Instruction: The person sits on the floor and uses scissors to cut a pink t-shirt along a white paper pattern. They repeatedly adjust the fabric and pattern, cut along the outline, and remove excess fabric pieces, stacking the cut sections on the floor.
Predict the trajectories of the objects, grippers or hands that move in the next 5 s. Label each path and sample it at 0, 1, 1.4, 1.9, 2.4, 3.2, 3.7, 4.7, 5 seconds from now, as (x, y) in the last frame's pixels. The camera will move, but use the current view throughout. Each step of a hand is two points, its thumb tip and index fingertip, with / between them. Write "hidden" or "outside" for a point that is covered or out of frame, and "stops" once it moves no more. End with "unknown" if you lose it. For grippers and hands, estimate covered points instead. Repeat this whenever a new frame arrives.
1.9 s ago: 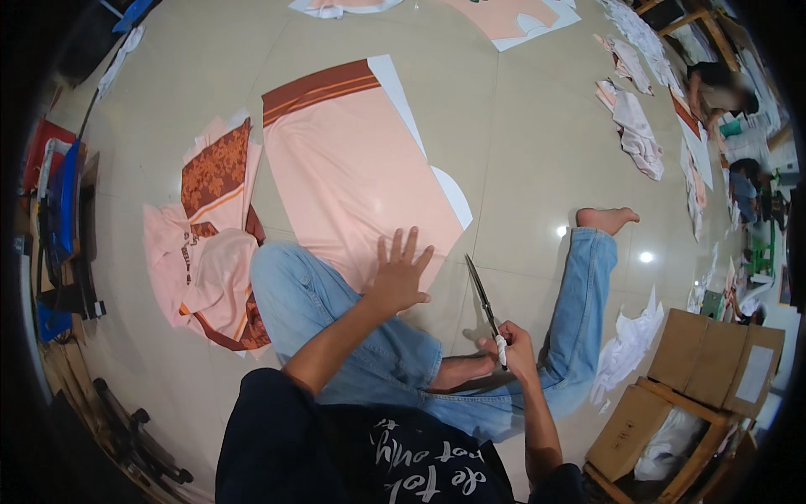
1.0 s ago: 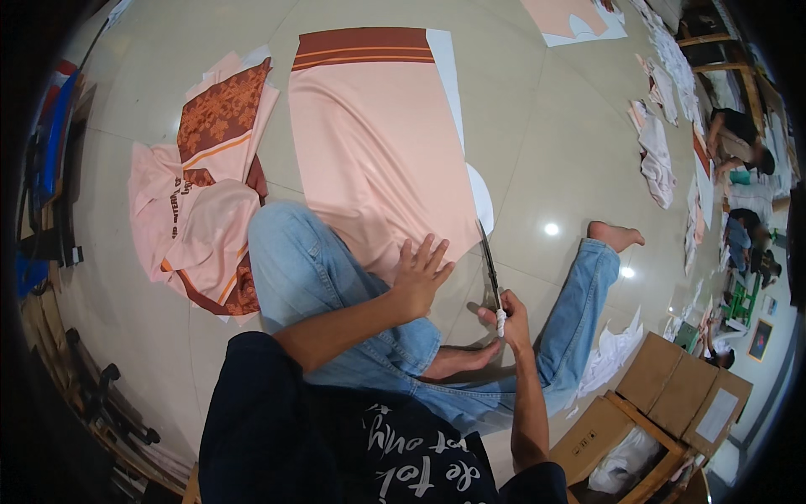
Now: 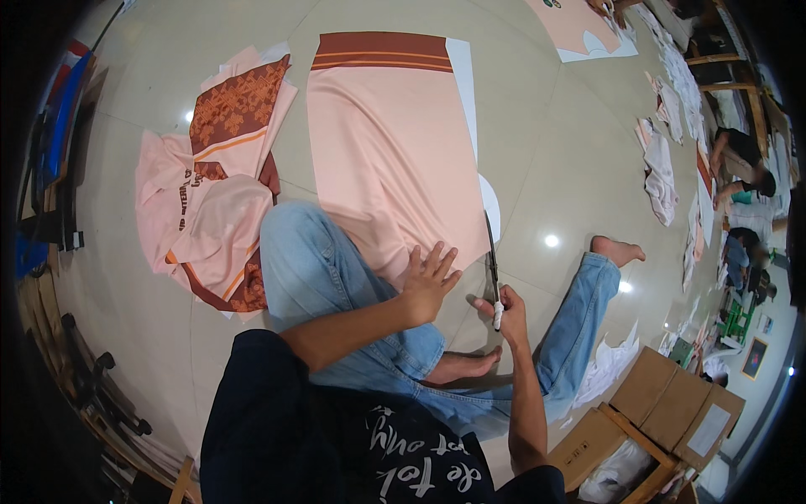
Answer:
large scissors with white-wrapped handle: (494, 271) (492, 246) (491, 235) (489, 226) (487, 213) (514, 224) (570, 259) (469, 296) (475, 259)
pink fabric panel with brown striped band: (395, 154) (396, 151) (395, 149) (396, 150) (394, 151) (395, 151) (391, 155) (413, 179) (414, 173)
left hand: (431, 316)/(458, 271) (435, 301)/(458, 274) (432, 318)/(459, 272) (434, 317)/(459, 273) (433, 317)/(458, 273) (452, 303)/(466, 262) (466, 254)/(466, 218) (452, 251)/(457, 244) (455, 248)/(459, 242)
right hand: (475, 300)/(493, 304) (472, 276)/(491, 280) (471, 266)/(489, 269) (469, 256)/(490, 263) (467, 241)/(489, 250) (493, 248)/(508, 254) (558, 277)/(565, 274) (453, 316)/(463, 323) (456, 278)/(466, 289)

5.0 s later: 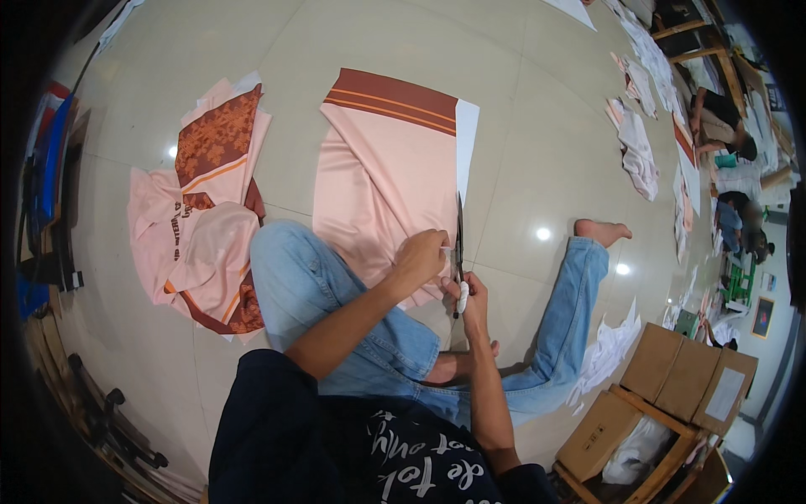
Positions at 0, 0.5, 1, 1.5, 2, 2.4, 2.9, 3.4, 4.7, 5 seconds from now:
large scissors with white-wrapped handle: (460, 258) (462, 244) (462, 234) (461, 241) (463, 234) (464, 224) (464, 209) (463, 193) (463, 154) (462, 154)
right hand: (444, 279)/(455, 289) (445, 263)/(457, 276) (446, 255)/(458, 267) (443, 263)/(458, 277) (445, 254)/(463, 270) (445, 242)/(462, 257) (447, 227)/(464, 241) (444, 212)/(462, 225) (443, 171)/(460, 186) (442, 170)/(460, 185)

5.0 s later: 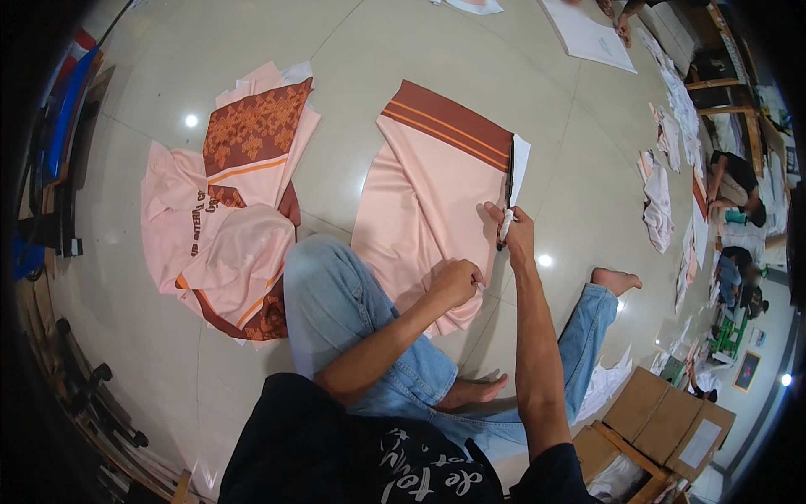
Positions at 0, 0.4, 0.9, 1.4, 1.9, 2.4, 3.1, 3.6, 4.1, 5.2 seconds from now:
large scissors with white-wrapped handle: (509, 193) (510, 190) (507, 189) (507, 183) (541, 276) (526, 316) (530, 318) (535, 320) (532, 310) (592, 341)
pink fabric panel with brown striped band: (435, 198) (435, 200) (432, 202) (430, 201) (432, 202) (442, 214) (213, 187) stops
white offcut strip: (520, 165) (520, 165) (520, 165) (520, 165) (557, 256) (545, 305) (547, 311) (509, 294) (568, 397) hidden
left hand: (472, 285)/(482, 285) (474, 276)/(480, 259) (465, 274)/(464, 230) (465, 275)/(463, 230) (465, 272)/(469, 230) (432, 251)/(440, 230) (447, 296)/(454, 281) (477, 304)/(488, 299) (546, 401)/(556, 392) (457, 387)/(466, 359)
right hand: (487, 205)/(500, 222) (488, 201)/(501, 218) (486, 195)/(494, 211) (488, 189)/(496, 205) (519, 287)/(529, 296) (503, 328)/(511, 338) (509, 332)/(515, 342) (516, 328)/(516, 336) (509, 330)/(514, 329) (570, 348)/(570, 349)

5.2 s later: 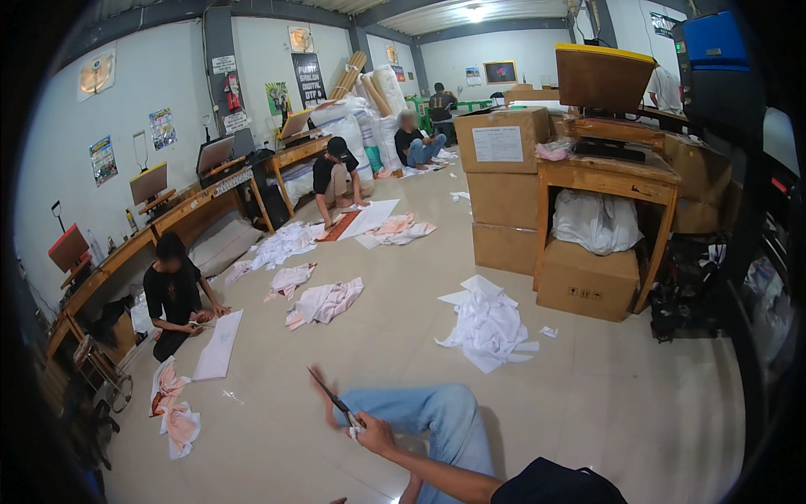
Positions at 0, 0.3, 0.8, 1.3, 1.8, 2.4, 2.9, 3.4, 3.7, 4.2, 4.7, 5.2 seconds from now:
large scissors with white-wrapped handle: (343, 408) (345, 408) (373, 424) (290, 449) (206, 430) (308, 453) (399, 405) (398, 410) (399, 410) (397, 407) (404, 403) (396, 409)
pink striped fabric piece with wide white border: (180, 428) (180, 428) (180, 428) (180, 428) (180, 428) (219, 455) (286, 470) (299, 471) (239, 496) (250, 494) (283, 472) outside
left hand: outside/(343, 502) (367, 480)/(357, 462) (310, 500)/(297, 493) unknown
right hand: (342, 430)/(357, 422) (337, 426)/(356, 427) (375, 441)/(390, 437) (298, 457)/(304, 450) (214, 434)/(213, 429) (320, 448)/(312, 443) (407, 418)/(413, 411) (408, 422)/(413, 417) (406, 426)/(410, 418) (401, 428)/(409, 415) (403, 427)/(412, 414) (400, 431)/(406, 417)

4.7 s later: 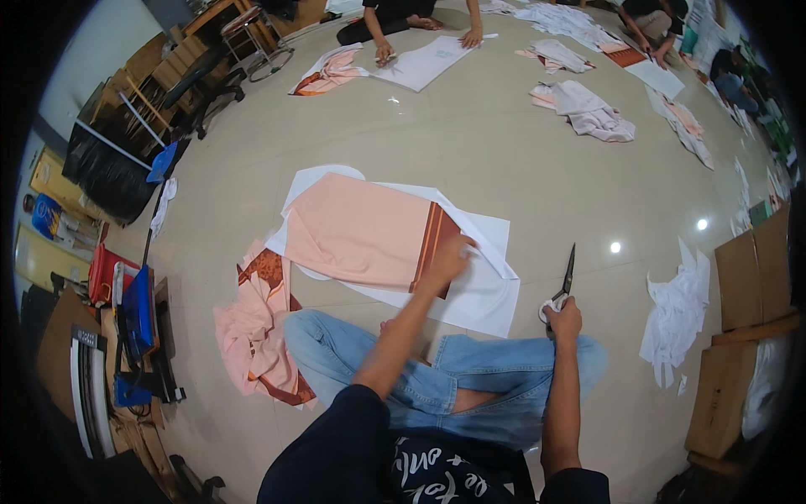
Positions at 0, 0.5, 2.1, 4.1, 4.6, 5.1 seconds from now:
pink striped fabric piece with wide white border: (390, 242) (340, 254) (367, 234) stops
left hand: (463, 255)/(465, 246) (344, 261)/(313, 257) (396, 244)/(381, 219) (462, 340)/(451, 305) stops

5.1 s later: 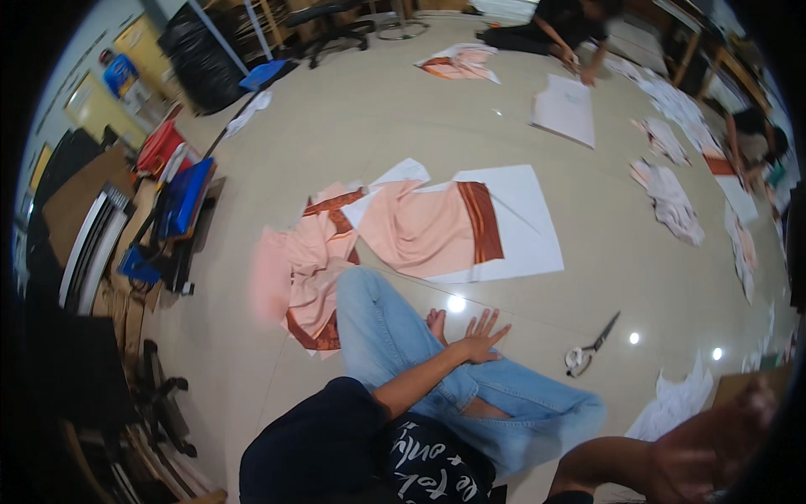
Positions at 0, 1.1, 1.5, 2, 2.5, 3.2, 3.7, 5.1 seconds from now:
pink fabric panel with brown striped band: (309, 255) (291, 227) (349, 208) (445, 201) (477, 289) (424, 253) (385, 184) (385, 184)
pink striped fabric piece with wide white border: (447, 224) (503, 260) stops
pink shirt panel with lettering and floral trim: (306, 302) (306, 302) (306, 302) (306, 302) (306, 302) (306, 302) (292, 274) (486, 223)
left hand: (498, 356)/(504, 324) (264, 200)/(269, 204) (303, 135)/(302, 139) (384, 175)/(380, 168) (429, 288)/(430, 279) (428, 227)/(422, 222) (340, 250)/(329, 244) (398, 164)/(393, 137)

